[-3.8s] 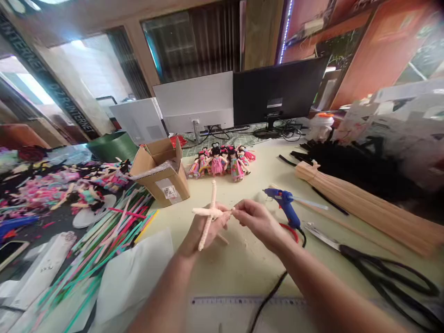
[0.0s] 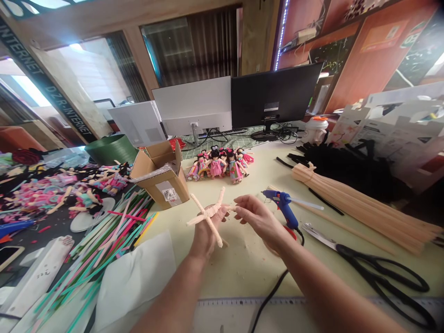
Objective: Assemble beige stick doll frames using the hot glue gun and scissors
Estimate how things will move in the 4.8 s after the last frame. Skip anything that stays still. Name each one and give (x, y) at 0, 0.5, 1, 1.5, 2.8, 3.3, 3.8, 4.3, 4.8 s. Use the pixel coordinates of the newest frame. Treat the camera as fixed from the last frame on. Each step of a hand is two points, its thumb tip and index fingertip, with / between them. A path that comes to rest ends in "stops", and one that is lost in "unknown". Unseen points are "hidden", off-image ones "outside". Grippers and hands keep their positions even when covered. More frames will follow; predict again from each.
beige pipe-cleaner doll frame: (210, 212) (195, 208) (196, 205) (200, 203) (204, 205) stops
blue hot glue gun: (282, 202) (282, 204) (285, 193) (262, 204) (259, 209) stops
left hand: (225, 208)/(228, 208) (210, 201)/(214, 202) (210, 201)/(215, 201) (215, 203)/(219, 206) (219, 207)/(221, 210) stops
right hand: (236, 209)/(235, 205) (280, 227)/(294, 240) (275, 200)/(277, 205) (256, 209)/(254, 219) (251, 213)/(255, 224) (251, 213)/(254, 222) stops

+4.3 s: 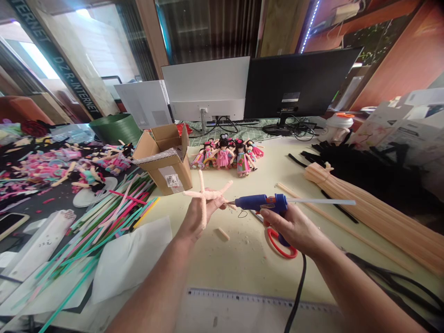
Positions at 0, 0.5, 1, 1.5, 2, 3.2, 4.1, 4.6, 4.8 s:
beige pipe-cleaner doll frame: (208, 195) (208, 195) (209, 195) (209, 195) (207, 193) (200, 190) (206, 195) stops
blue hot glue gun: (271, 205) (271, 205) (271, 205) (271, 206) (297, 192) (297, 199) stops
red-handled scissors: (276, 240) (276, 240) (276, 240) (276, 240) (276, 240) (255, 213) (227, 207) stops
left hand: (225, 199)/(228, 203) (225, 198)/(227, 203) (224, 199)/(226, 203) (225, 199)/(227, 204) (223, 196)/(223, 202) (214, 192)/(216, 196) (221, 196)/(222, 202) stops
right hand: (260, 209)/(262, 217) (261, 208)/(263, 217) (260, 208)/(263, 217) (259, 212)/(267, 223) (287, 194)/(292, 204) (258, 206)/(255, 204) (249, 219)/(230, 205) stops

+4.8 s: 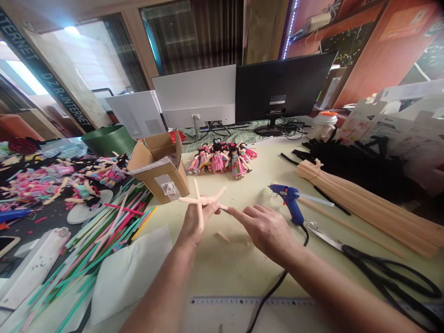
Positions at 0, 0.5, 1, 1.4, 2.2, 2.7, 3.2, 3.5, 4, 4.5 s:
red-handled scissors: (227, 211) (231, 212) (244, 226) (247, 228) (250, 237) (245, 236) (243, 236) (245, 239) (266, 226) (249, 237)
right hand: (248, 219)/(229, 208) (251, 219)/(229, 207) (246, 221)/(230, 208) (244, 220)/(230, 208) (243, 220)/(231, 209) (242, 221)/(228, 207) (240, 222)/(227, 207) (241, 223)/(228, 208) (248, 210)/(234, 200) (243, 220)/(230, 205)

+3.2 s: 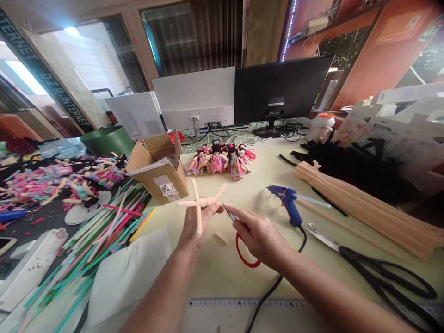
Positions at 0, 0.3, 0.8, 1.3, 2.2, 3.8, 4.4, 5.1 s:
beige pipe-cleaner doll frame: (204, 202) (205, 203) (205, 203) (206, 203) (204, 203) (220, 209) (220, 209) (208, 200)
red-handled scissors: (241, 237) (243, 240) (263, 227) (246, 239) (245, 240) hidden (261, 245) (261, 245)
right hand: (238, 223)/(225, 208) (239, 224)/(226, 209) (246, 211)/(232, 201) (241, 221)/(228, 206) (239, 222)/(227, 206) (240, 215)/(241, 220) (239, 216)/(240, 222) (237, 225)/(234, 230)

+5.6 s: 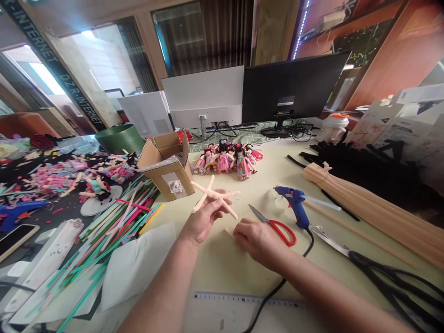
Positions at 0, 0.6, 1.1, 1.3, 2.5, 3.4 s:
beige pipe-cleaner doll frame: (214, 195) (231, 201) (231, 203) (229, 203) (233, 207) hidden
left hand: (222, 199)/(224, 192) (231, 202)/(236, 205) (232, 203)/(237, 211) (234, 205)/(235, 209) (240, 211)/(242, 209) (129, 210)/(127, 211)
right hand: (238, 232)/(242, 244) (241, 214)/(242, 222) (241, 217)/(242, 223) (241, 214)/(242, 226) unknown

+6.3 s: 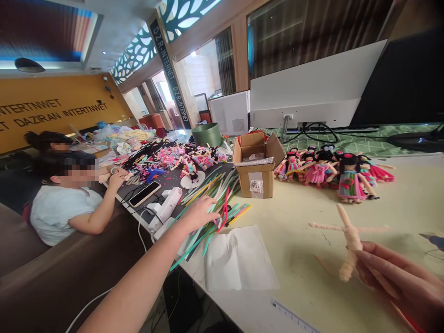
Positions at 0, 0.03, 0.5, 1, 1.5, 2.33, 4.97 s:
beige pipe-cleaner doll frame: (352, 239) (352, 239) (353, 239) (355, 241) (361, 244) (393, 231) hidden
left hand: (219, 214)/(218, 204) (221, 217)/(220, 205) (219, 212)/(223, 207) (224, 211)/(225, 213) (231, 205)/(234, 202) (355, 209)/(379, 233) unknown

